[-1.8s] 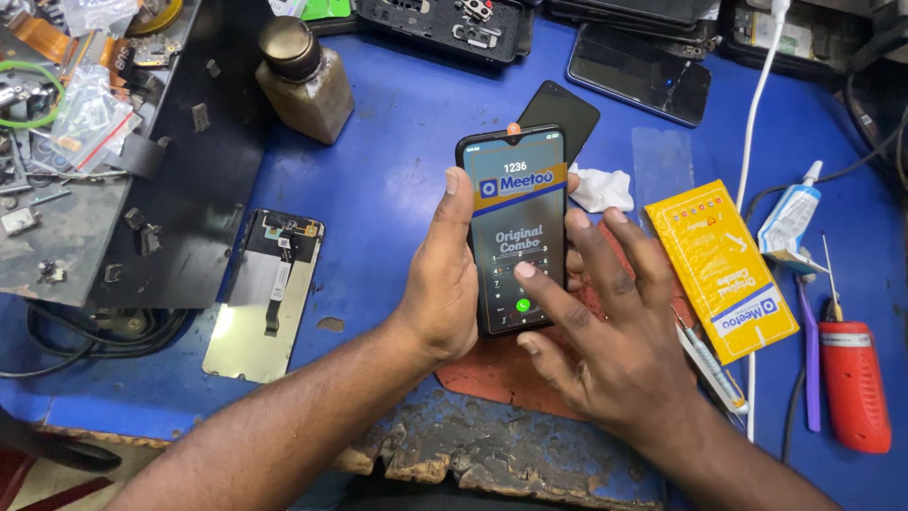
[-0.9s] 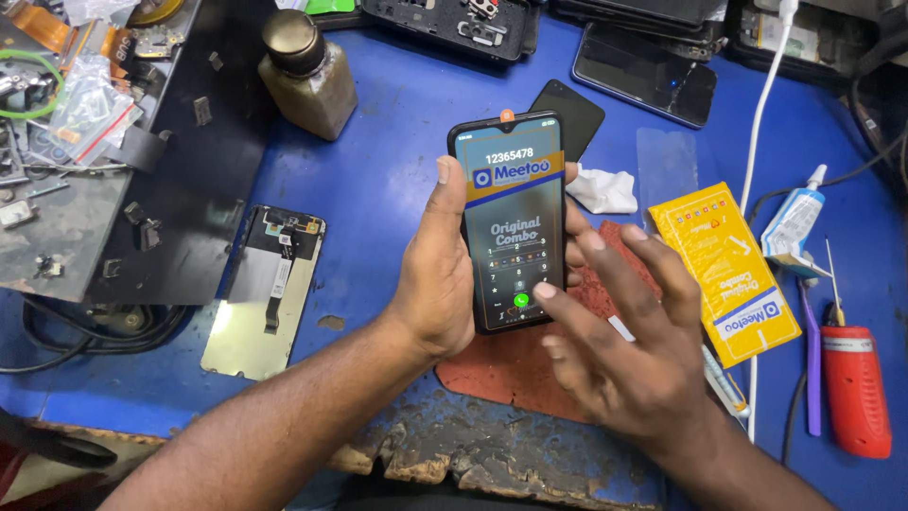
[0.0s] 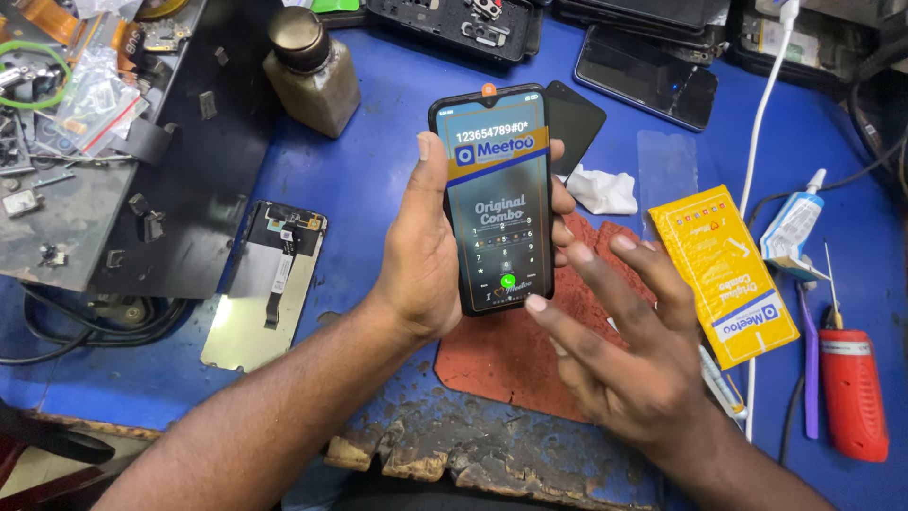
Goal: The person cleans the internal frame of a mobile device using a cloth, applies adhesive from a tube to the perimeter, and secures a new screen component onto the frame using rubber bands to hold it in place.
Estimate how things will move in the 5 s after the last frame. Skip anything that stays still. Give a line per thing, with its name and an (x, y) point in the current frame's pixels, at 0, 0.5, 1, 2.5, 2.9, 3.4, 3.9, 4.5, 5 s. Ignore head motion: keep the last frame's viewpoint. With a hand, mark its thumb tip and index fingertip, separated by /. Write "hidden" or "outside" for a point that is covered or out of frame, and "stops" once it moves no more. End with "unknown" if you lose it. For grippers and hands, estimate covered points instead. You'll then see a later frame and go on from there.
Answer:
black phone body frame: (501, 203) (497, 217) (538, 247) (459, 180) (479, 195) (535, 247) (544, 265) (488, 201) (465, 179)
new screen with yellow backing: (501, 200) (497, 214) (538, 244) (459, 177) (479, 192) (535, 244) (545, 259) (488, 198) (466, 176)
left hand: (411, 131)/(550, 146) (420, 146)/(548, 159) (485, 177)/(582, 196) (359, 135)/(502, 114) (385, 145)/(523, 131) (476, 203)/(553, 194) (490, 216)/(551, 198) (400, 150)/(536, 148) (362, 134)/(511, 126)
right hand: (562, 334)/(539, 307) (571, 328)/(552, 300) (564, 313)/(571, 249) (509, 336)/(502, 280) (515, 320)/(520, 260) (537, 297)/(554, 229) (536, 292)/(564, 214) (516, 323)/(511, 263) (522, 319)/(517, 269)

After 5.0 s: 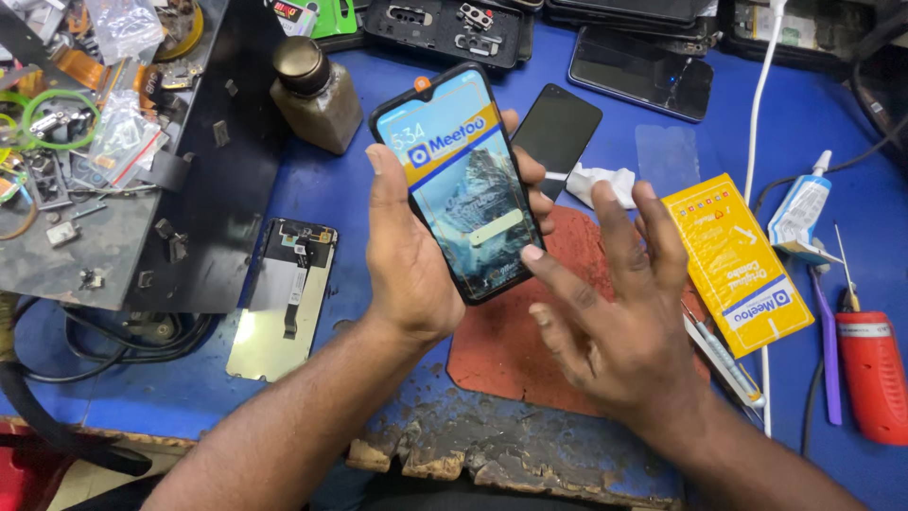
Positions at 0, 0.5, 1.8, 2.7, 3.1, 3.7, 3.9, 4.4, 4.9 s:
black phone body frame: (461, 185) (537, 255) (530, 230) (521, 232) (518, 222) (591, 251) (551, 309) (524, 339) (521, 340)
new screen with yellow backing: (461, 182) (539, 252) (529, 228) (522, 229) (521, 220) (681, 275) (742, 334) (690, 352) (671, 354)
blue and white glue tube: (800, 209) (800, 209) (800, 209) (800, 209) (800, 209) (800, 209) (800, 209) (800, 209) (828, 215)
small white tube cap: (821, 160) (821, 160) (821, 160) (821, 160) (821, 160) (821, 160) (821, 160) (821, 160) (854, 173)
left hand: (360, 149)/(502, 130) (481, 208)/(562, 201) (468, 160)/(572, 180) (447, 152)/(576, 169) (454, 162)/(568, 167) (640, 356)/(607, 185) (577, 392)/(527, 228) (462, 356)/(464, 298) (449, 350)/(458, 309)
right hand: (528, 317)/(518, 268) (556, 284)/(562, 221) (577, 309)/(570, 258) (615, 290)/(660, 291) (618, 293)/(651, 278) (606, 332)/(618, 268) (679, 389)/(729, 258) (805, 391)/(834, 330) (833, 266)/(822, 227)

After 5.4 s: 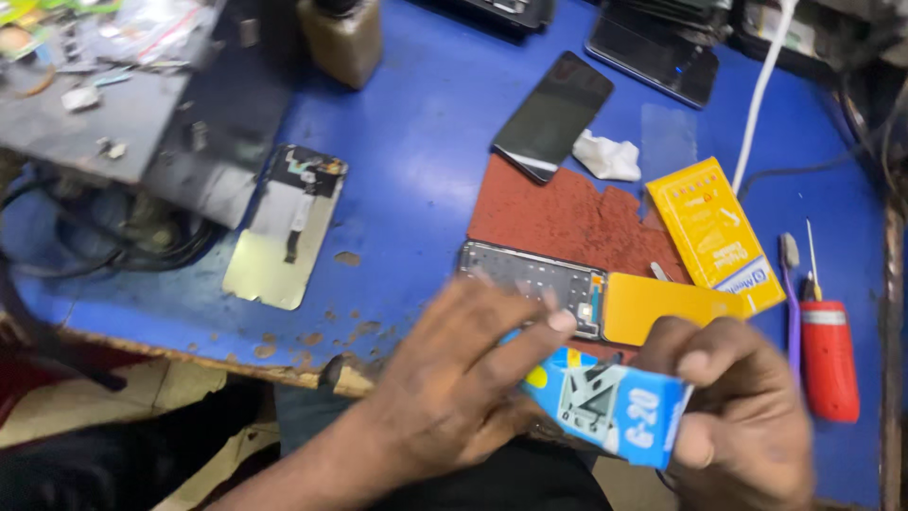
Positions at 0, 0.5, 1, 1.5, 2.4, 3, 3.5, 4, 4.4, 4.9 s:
blue and white glue tube: (603, 402) (544, 387) (530, 368) (622, 283) (549, 255) (549, 252) (558, 258) (576, 263) (595, 269) (620, 271)
small white tube cap: (764, 249) (624, 314) (462, 390) (421, 298) hidden hidden hidden hidden hidden hidden
left hand: (533, 397)/(557, 316) (505, 442)/(523, 377) (476, 396)/(473, 378) (420, 310)/(431, 297) (512, 343)/(510, 321) (511, 343)/(512, 323) (512, 339)/(513, 321) (508, 339)/(514, 323) (513, 340)/(516, 320) (515, 345)/(515, 325)
right hand: (708, 449)/(702, 383) (591, 371)/(611, 360) (560, 348)/(579, 310) (616, 290)/(623, 262) (553, 272)/(556, 238) (557, 270)/(556, 233) (577, 279)/(568, 238) (596, 290)/(585, 244) (615, 296)/(606, 253) (640, 302)/(630, 253)

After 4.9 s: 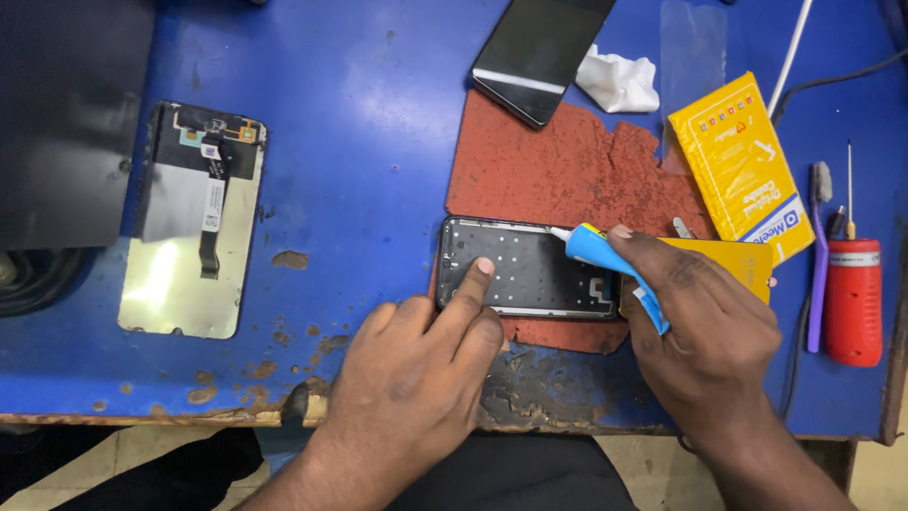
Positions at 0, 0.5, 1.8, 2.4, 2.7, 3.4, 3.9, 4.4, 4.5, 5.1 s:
blue and white glue tube: (613, 261) (652, 265) (685, 287) (525, 254) (520, 250) (522, 266) (523, 275) (524, 287) (523, 288) (522, 304)
left hand: (484, 353)/(483, 329) (494, 348)/(480, 332) (495, 358)/(486, 339) (475, 386)/(454, 359) (474, 379)/(451, 360) stops
right hand: (631, 284)/(624, 234) (670, 282)/(664, 237) (694, 316)/(703, 268) (531, 262)/(528, 228) (526, 263)/(526, 229) (525, 277)/(523, 237) (528, 289)/(524, 246) (531, 296)/(523, 255) (530, 296)/(521, 256) (529, 313)/(520, 273)

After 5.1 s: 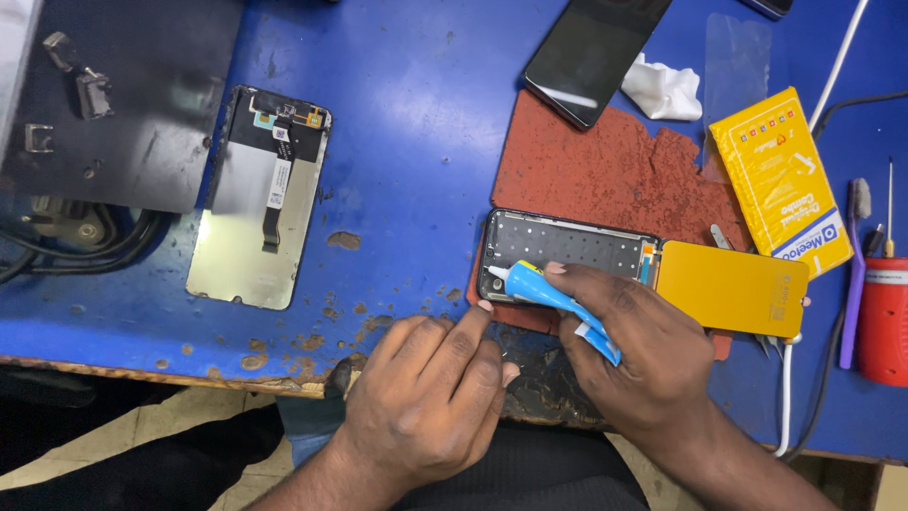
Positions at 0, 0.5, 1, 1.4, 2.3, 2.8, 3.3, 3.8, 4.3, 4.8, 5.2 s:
new screen with yellow backing: (732, 290) (732, 290) (732, 290) (732, 290) (732, 290) (732, 290) (732, 290) (732, 290) (834, 326) (637, 246) (636, 243)
blue and white glue tube: (559, 299) (556, 313) (554, 319) (562, 317) (646, 316) (694, 323) (885, 318) outside outside (806, 341) (757, 323)
small white tube cap: hidden hidden (486, 332) hidden hidden hidden hidden hidden (634, 120) stops
left hand: (508, 368)/(487, 349) (488, 360)/(472, 347) (493, 330)/(484, 309) (488, 301)/(480, 298) (491, 293)/(487, 298) (487, 294)/(479, 297) (573, 258)/(555, 242) (703, 213)/(734, 184) (757, 374)/(860, 273) (655, 333)/(680, 154) (657, 332)/(676, 152)
right hand: (564, 310)/(560, 269) (563, 325)/(555, 281) (562, 339)/(549, 292) (576, 343)/(549, 289) (675, 356)/(636, 300) (736, 355)/(693, 307) (850, 309)/(858, 272) (907, 348)/outside outside (794, 329)/(804, 306) (762, 323)/(754, 297)

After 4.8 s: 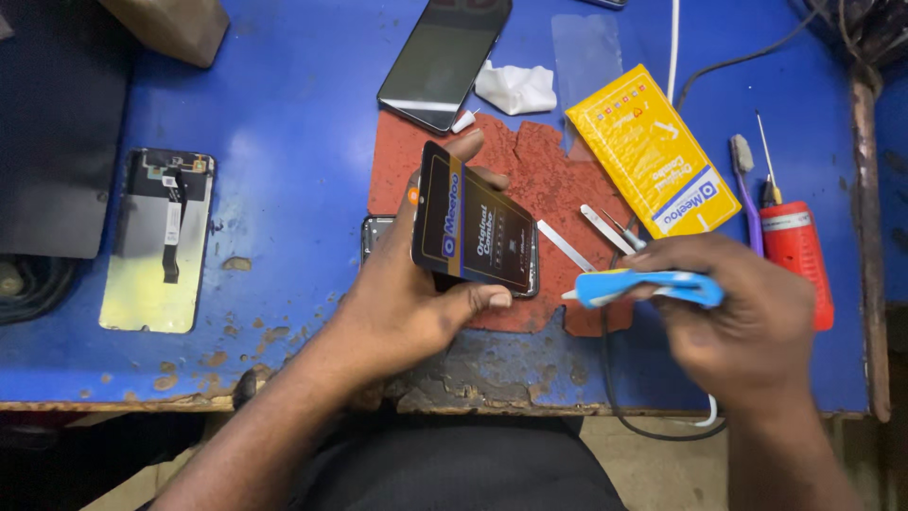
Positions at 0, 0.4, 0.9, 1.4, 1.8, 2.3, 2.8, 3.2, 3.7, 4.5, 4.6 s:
blue and white glue tube: (641, 287) (597, 279) (593, 272) (574, 246) (565, 217) (560, 187) (623, 88) stops
left hand: (510, 304)/(469, 138) (511, 302)/(463, 137) (505, 298)/(458, 137) (502, 303)/(458, 142) (504, 307)/(461, 145) (502, 308)/(466, 154) (500, 302)/(469, 159) (498, 307)/(463, 151) (501, 304)/(480, 173) (504, 305)/(460, 146) (505, 307)/(459, 146)
right hand: (658, 282)/(649, 257) (629, 283)/(604, 257) (625, 272)/(599, 249) (598, 238)/(583, 215) (581, 214)/(574, 192) (585, 184)/(572, 168) (662, 129)/(669, 73) (582, 258)/(537, 227) (578, 329)/(539, 289) (619, 300)/(574, 270) (606, 268)/(564, 229)

